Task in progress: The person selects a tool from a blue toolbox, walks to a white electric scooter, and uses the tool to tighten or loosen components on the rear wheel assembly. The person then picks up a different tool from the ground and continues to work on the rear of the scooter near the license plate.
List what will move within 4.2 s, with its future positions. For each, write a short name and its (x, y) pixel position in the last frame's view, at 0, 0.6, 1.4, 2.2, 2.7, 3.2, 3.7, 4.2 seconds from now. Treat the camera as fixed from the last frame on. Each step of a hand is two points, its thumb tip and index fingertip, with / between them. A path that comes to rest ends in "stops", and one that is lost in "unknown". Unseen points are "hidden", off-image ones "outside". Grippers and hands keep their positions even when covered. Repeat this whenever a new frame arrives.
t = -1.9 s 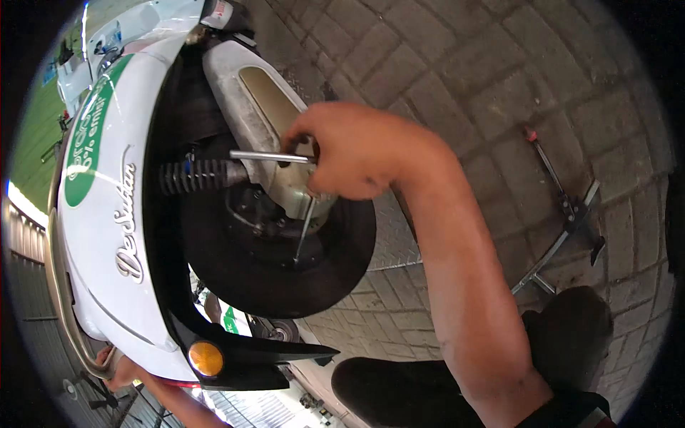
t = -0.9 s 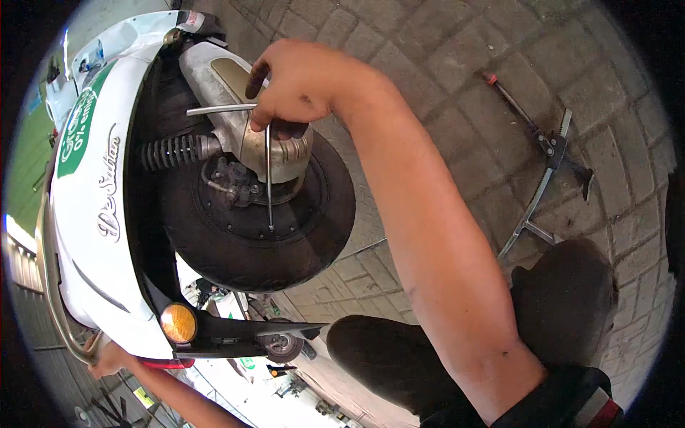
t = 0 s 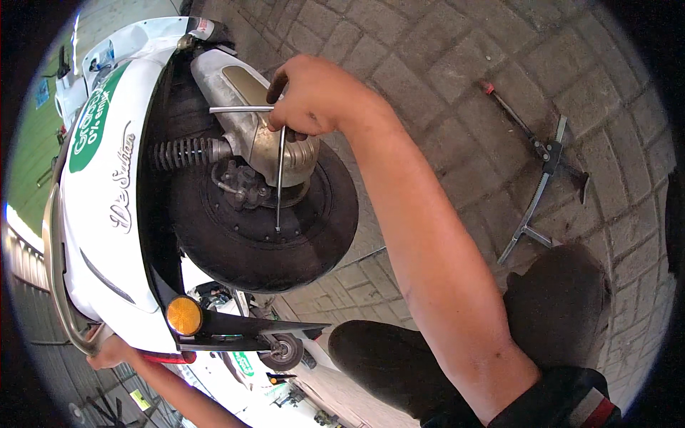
chrome T-handle socket wrench: (281, 160) (286, 161) (439, 165) (458, 185) stops
ratcheting tire bead breaker with red-tipped lever: (551, 156) (551, 156) (551, 156) (541, 160) (561, 160) (440, 282) (398, 306) (444, 267)
left hand: (88, 353)/(91, 334) (88, 351)/(91, 340) (100, 317)/(90, 318) unknown
right hand: (289, 115)/(288, 102) (302, 117)/(299, 104) (478, 134)/(483, 147) (515, 211)/(535, 203) (561, 184)/(567, 174) (499, 287)/(509, 261) (465, 278)/(464, 264) (506, 226)/(493, 222)

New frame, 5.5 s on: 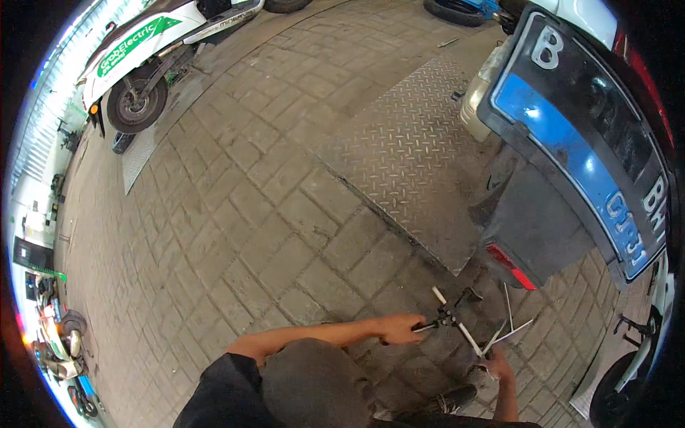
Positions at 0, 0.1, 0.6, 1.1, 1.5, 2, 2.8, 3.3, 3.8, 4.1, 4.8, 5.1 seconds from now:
ratcheting tire bead breaker with red-tipped lever: (447, 315) (442, 316) (414, 257) (397, 234) (389, 224) (423, 267) (467, 221) (460, 215) (457, 213) (460, 216) (447, 228) (467, 212)
left hand: (422, 339)/(420, 329) (413, 335)/(411, 326) (353, 277)/(345, 274) (325, 233)/(320, 226) (330, 221)/(330, 216) (417, 302)/(418, 277) (404, 313)/(412, 290) (384, 223)/(386, 230) (382, 202)/(371, 205) (376, 199)/(355, 208) (365, 245)/(347, 252) (419, 333)/(416, 300)
right hand: (476, 361)/(482, 347) (475, 359)/(476, 355) (476, 316)/(475, 298) (462, 300)/(462, 288) (473, 284)/(472, 277) (484, 266)/(486, 261) (519, 271)/(518, 269) (518, 277)/(519, 274) (509, 280)/(514, 278) (513, 290)/(521, 284) (514, 294)/(521, 294) (515, 288)/(520, 293)

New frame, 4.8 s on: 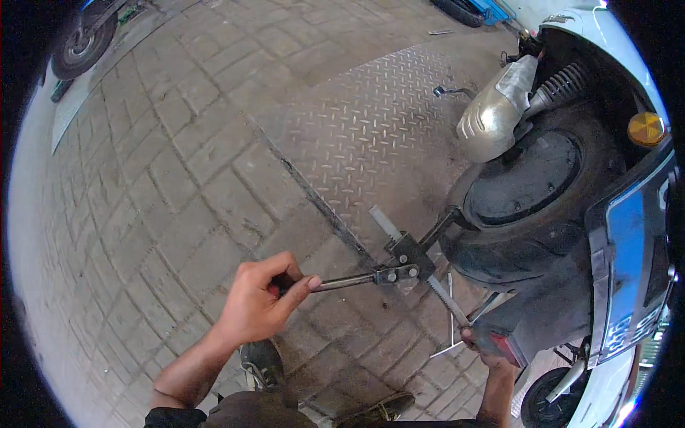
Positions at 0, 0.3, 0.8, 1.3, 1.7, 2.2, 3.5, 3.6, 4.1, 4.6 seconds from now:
ratcheting tire bead breaker with red-tipped lever: (411, 258) (432, 237) (414, 254) (417, 255) (417, 256) (427, 238) (406, 252) (406, 247) (392, 242) (437, 297)
left hand: (315, 282)/(290, 287) (375, 380)/(366, 334) (319, 323)/(300, 321) (358, 351)/(343, 342) (396, 357)/(396, 341) (368, 335)/(375, 327) (354, 338)/(361, 324) (317, 326)/(327, 311) (337, 305)/(320, 330) (374, 348)/(357, 368)
right hand: (467, 326)/(473, 325) (468, 320)/(472, 324) (460, 321)/(469, 329) (461, 322)/(468, 323) (464, 325)/(471, 327) (457, 324)/(466, 325) (467, 314)/(466, 305) (466, 310)/(462, 299) (451, 317)/(441, 298) (456, 317)/(435, 314)

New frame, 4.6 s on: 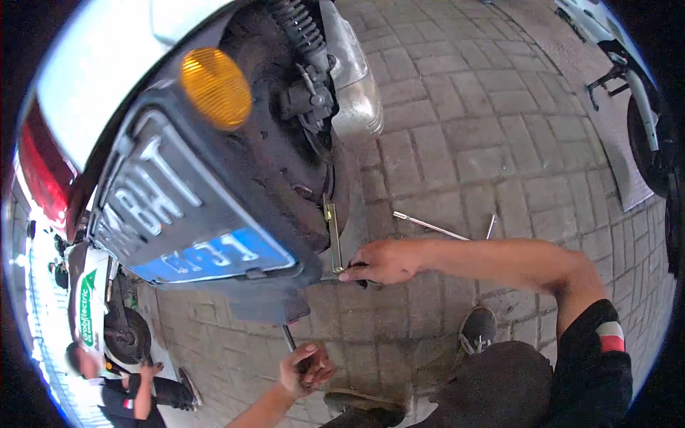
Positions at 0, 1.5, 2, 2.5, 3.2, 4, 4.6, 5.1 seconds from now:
ratcheting tire bead breaker with red-tipped lever: (326, 276) (273, 344) hidden hidden (317, 265) (331, 255) (328, 257) (339, 257)
left hand: (310, 345)/(316, 363) (285, 351)/(285, 355) (327, 322)/(356, 335) (331, 305)/(359, 293) (294, 330)/(315, 339) (339, 304)/(361, 301) (352, 284)/(368, 287) (396, 262)/(386, 260)
right hand: (342, 278)/(367, 275) (351, 287)/(366, 280) (387, 275)/(393, 266) (380, 263)/(385, 254) (434, 235)/(433, 229) (451, 228)/(445, 223) (438, 232)/(436, 227) (433, 237)/(434, 232)

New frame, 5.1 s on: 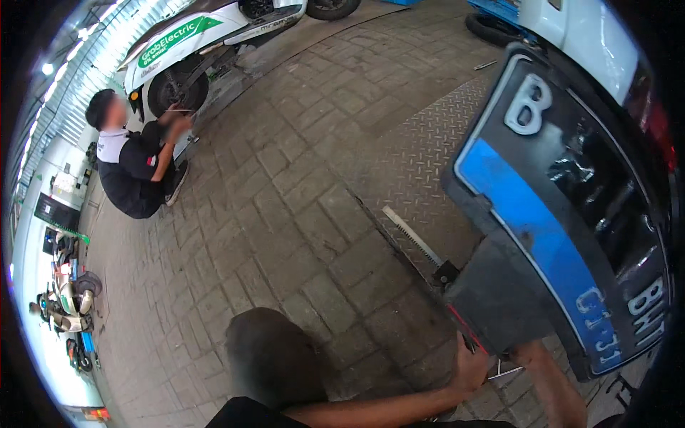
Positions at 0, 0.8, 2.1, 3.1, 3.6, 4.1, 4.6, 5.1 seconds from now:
ratcheting tire bead breaker with red-tipped lever: (446, 276) (452, 280) (475, 294) (474, 287) (462, 296) (488, 281) (482, 280) (440, 265)
left hand: (486, 338)/(474, 324) (385, 299)/(364, 297) (408, 326)/(406, 310) (404, 318)/(406, 300) (412, 325)/(412, 309) (428, 336)/(436, 325) (431, 340)/(436, 327) (377, 295)/(381, 287)
right hand: (502, 343)/(502, 338) (482, 326)/(493, 319) (513, 334)/(530, 319) (511, 335)/(532, 321) unknown

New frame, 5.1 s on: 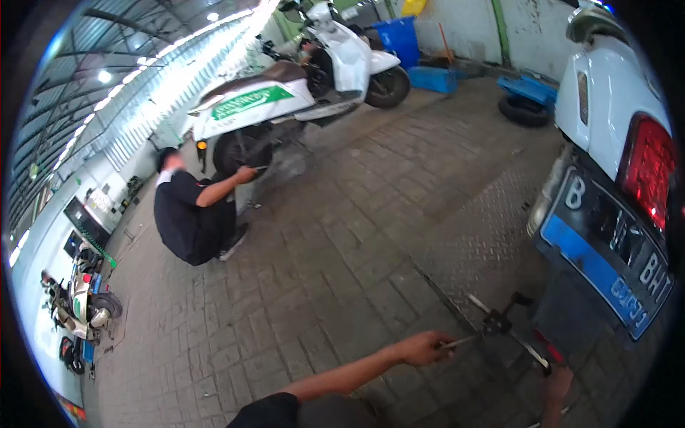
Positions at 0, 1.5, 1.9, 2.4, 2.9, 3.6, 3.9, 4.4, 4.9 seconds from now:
ratcheting tire bead breaker with red-tipped lever: (497, 323) (445, 369) (466, 381) (427, 373) (457, 392) (532, 396) (526, 376) (530, 375) (537, 375)
left hand: (452, 349)/(452, 344) (390, 403)/(383, 399) (452, 392)/(467, 366) (429, 362)/(424, 361) (435, 320)/(425, 338) (460, 336)/(459, 349) (466, 364)/(450, 352) (480, 358)/(463, 349) (477, 356)/(464, 347)
right hand: (538, 369)/(550, 363) (503, 400)/(507, 394) (470, 397)/(472, 369) (417, 408)/(419, 401) (429, 404)/(415, 414) (519, 419)/outside (524, 401)/(513, 413) (521, 394)/(510, 408) (540, 401)/(549, 393)

